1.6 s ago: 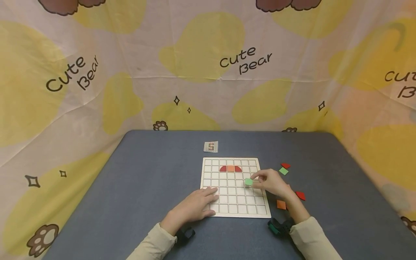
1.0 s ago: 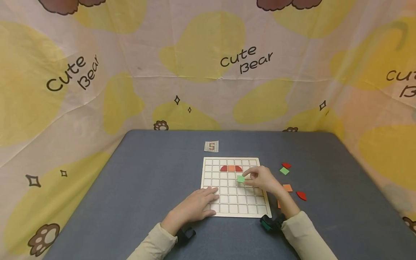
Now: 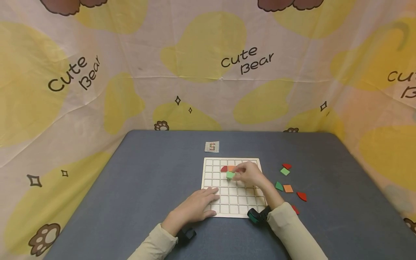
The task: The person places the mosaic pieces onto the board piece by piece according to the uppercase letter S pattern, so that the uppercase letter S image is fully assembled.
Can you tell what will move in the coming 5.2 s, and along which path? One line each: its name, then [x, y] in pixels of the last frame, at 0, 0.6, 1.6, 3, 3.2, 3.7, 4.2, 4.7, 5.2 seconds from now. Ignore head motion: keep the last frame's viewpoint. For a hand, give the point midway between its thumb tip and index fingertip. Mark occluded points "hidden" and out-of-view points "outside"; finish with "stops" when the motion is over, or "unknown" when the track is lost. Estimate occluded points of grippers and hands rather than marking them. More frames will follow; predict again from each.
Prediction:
right hand: [230, 177] [226, 176] [224, 176] [235, 181] [238, 182] [246, 184] [254, 184] [263, 183] [274, 185]

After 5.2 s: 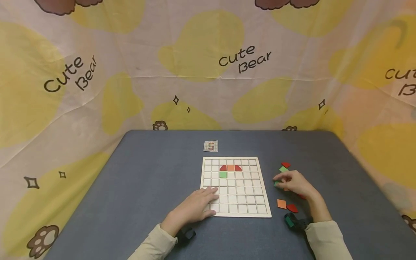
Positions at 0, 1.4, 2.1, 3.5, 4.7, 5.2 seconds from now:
dark green quarter-circle tile: [277, 184] [273, 184] [271, 184] [252, 183] [233, 185] [228, 185]
right hand: [272, 184] [272, 186] [272, 187] [253, 185] [234, 187] [229, 187]

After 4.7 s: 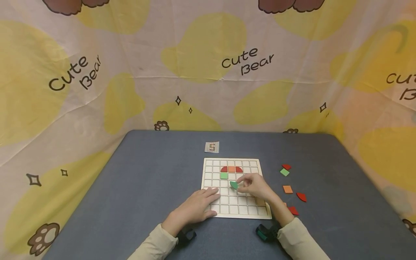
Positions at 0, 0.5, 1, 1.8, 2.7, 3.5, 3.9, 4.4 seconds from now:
dark green quarter-circle tile: [234, 186] [229, 186] [226, 185] stops
right hand: [235, 188] [230, 188] [227, 187] [225, 185] [225, 185] [226, 184] [228, 185] [234, 185]

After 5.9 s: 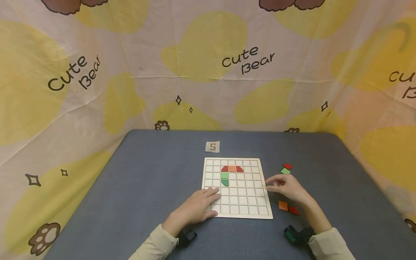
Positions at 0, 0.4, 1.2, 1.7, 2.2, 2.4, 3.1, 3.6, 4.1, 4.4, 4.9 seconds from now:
orange square tile: [289, 189] [289, 189] [289, 189] [288, 189] [288, 189] [288, 189] [288, 187] [284, 185] [278, 185] [276, 185] [270, 184]
right hand: [264, 187] [271, 187] [283, 189] [289, 191] [289, 191] [289, 191] [288, 190] [285, 188] [279, 187] [276, 187] [270, 186]

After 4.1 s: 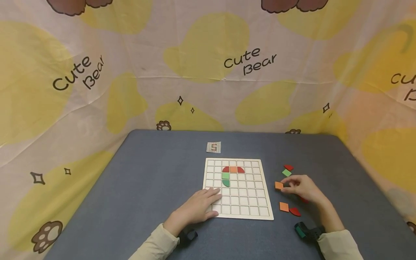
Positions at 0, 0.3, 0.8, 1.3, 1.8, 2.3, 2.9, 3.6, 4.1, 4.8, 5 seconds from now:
orange square tile: [279, 186] [277, 186] [271, 185] [265, 184] [261, 183] [254, 183] [247, 183] [240, 185] [236, 184] stops
right hand: [279, 188] [277, 188] [271, 187] [265, 186] [260, 184] [254, 185] [247, 186] [239, 187] [235, 185] stops

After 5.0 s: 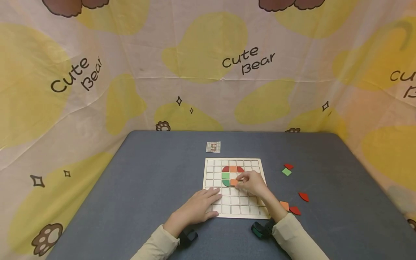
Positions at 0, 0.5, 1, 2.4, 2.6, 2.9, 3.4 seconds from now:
right hand: [234, 184] [234, 184] [233, 184] [250, 177] [254, 176] [260, 173] [270, 170]

